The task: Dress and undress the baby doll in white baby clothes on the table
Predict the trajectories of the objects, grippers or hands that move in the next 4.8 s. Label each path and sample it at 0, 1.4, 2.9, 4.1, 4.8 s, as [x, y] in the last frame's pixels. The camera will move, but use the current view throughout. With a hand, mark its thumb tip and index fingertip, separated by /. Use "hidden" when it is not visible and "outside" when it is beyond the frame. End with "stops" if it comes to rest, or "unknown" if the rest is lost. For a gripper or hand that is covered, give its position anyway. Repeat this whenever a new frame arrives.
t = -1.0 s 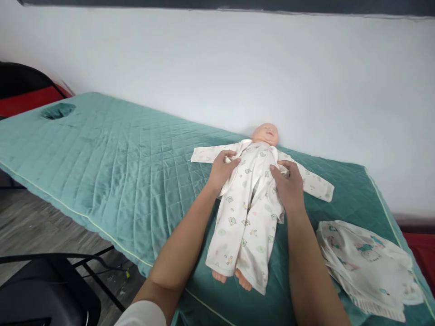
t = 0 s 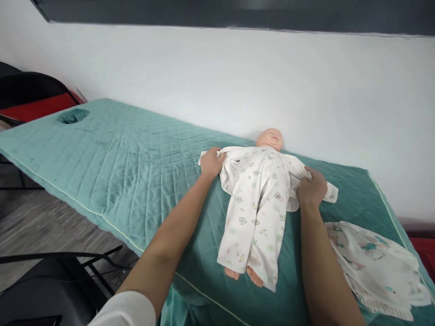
white baby shirt with small green prints: [265, 161] [239, 170] [238, 173] [288, 176] [294, 186]
left hand: [223, 153]/[222, 150] [227, 153]/[228, 149] [223, 156]/[221, 154] [253, 153]/[257, 152] [292, 164]/[293, 160]
right hand: [305, 180]/[304, 169] [232, 162]/[231, 156] [236, 156]/[236, 153] [298, 175]/[296, 161] [313, 176]/[314, 161]

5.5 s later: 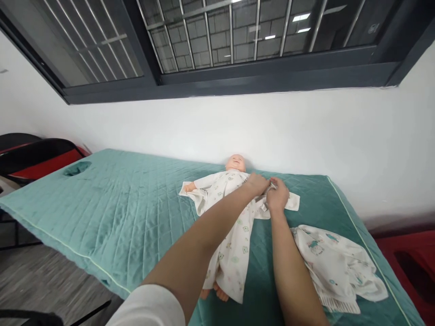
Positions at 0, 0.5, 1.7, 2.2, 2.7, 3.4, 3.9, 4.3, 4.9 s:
baby doll: [231, 199] [222, 197] [231, 192] stops
white baby pants with small green prints: [230, 249] [230, 249] [222, 233] [222, 230] [223, 239] [221, 244] [223, 242] [222, 244] [224, 236]
left hand: [262, 189]/[265, 187] [249, 177]/[254, 175] [213, 183]/[214, 178] [222, 176]/[220, 173] [218, 190]/[226, 188] [222, 193]/[225, 194] [203, 204]/[206, 204] [205, 209]/[209, 202] [207, 205]/[211, 198]
right hand: [272, 189]/[269, 179] [278, 190]/[281, 181] [239, 184]/[241, 178] [237, 185]/[241, 177] [238, 187]/[242, 178] [228, 192]/[237, 200] [244, 193]/[251, 208] [240, 211]/[243, 220] [238, 214]/[245, 214]

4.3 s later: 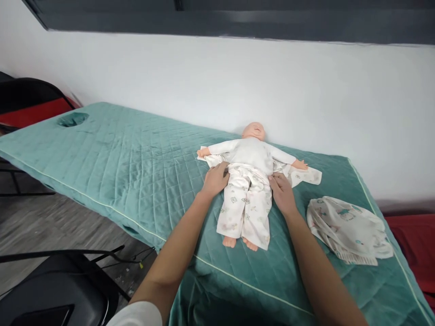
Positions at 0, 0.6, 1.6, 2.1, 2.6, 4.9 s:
white baby pants with small green prints: [246, 205] [246, 198] [247, 208] [249, 214] [248, 224] [216, 179]
left hand: [227, 174]/[230, 168] [229, 169]/[233, 163] [238, 191]/[238, 190] [242, 255]/[242, 213] [241, 247]/[243, 226] [236, 161]/[199, 97]
right hand: [270, 177]/[269, 186] [263, 180]/[269, 181] [261, 210]/[268, 213] [261, 214]/[257, 208] [252, 246]/[257, 238] unknown

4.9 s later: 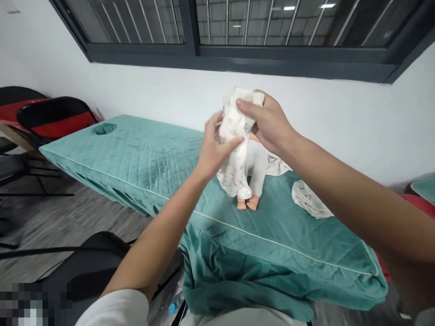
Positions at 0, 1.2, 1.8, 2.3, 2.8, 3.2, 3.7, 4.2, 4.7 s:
baby doll: [256, 158] [251, 158] [216, 145] [208, 144] [201, 143] stops
white baby shirt with small green prints: [275, 165] [275, 165] [275, 165] [275, 165] [254, 162] [255, 157] [281, 162] [288, 183] [302, 169]
white baby pants with small green prints: [236, 145] [221, 187] [221, 187] [221, 187] [221, 188] [231, 186] [262, 180] [265, 187] [261, 186]
left hand: [243, 137]/[228, 116] [248, 160]/[247, 162] [203, 142]/[205, 147] unknown
right hand: [235, 98]/[238, 103] [251, 138]/[253, 140] [221, 129]/[227, 130] [216, 132]/[223, 131] [249, 151]/[254, 152] [254, 143]/[254, 144] [276, 134]/[269, 135] [281, 167]/[267, 159] [300, 134]/[285, 132]

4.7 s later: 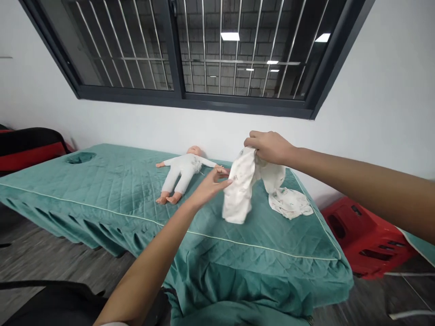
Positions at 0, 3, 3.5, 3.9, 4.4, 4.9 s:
white baby shirt with small green prints: [262, 172] [62, 309] stops
white baby shirt with teal animal prints: [290, 203] [290, 203] [290, 203] [290, 203] [285, 202] [241, 200]
white baby pants with teal animal prints: [293, 206] [293, 206] [293, 206] [293, 206] [287, 203] [241, 195]
right hand: [258, 150]/[249, 150] [235, 213]/[234, 216] [274, 310]/[272, 315] unknown

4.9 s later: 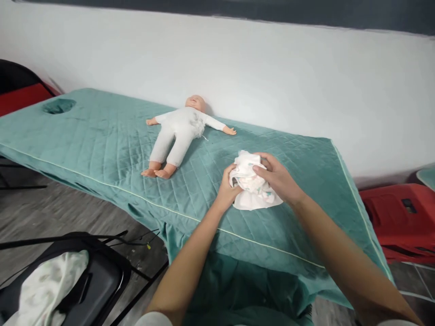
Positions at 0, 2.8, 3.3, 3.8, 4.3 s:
white baby shirt with teal animal prints: [255, 184] [251, 179] [248, 180] [272, 176] [269, 162]
white baby pants with teal animal prints: [257, 179] [339, 203] [345, 208] stops
left hand: [247, 183]/[236, 165] [238, 161]/[237, 161] [303, 140]/[286, 152] [238, 119]/[253, 119] [219, 137]/[224, 134]
right hand: [254, 169]/[254, 157] [334, 206]/[340, 186] [284, 145]/[278, 138] [297, 163]/[296, 162] [346, 154]/[335, 156]

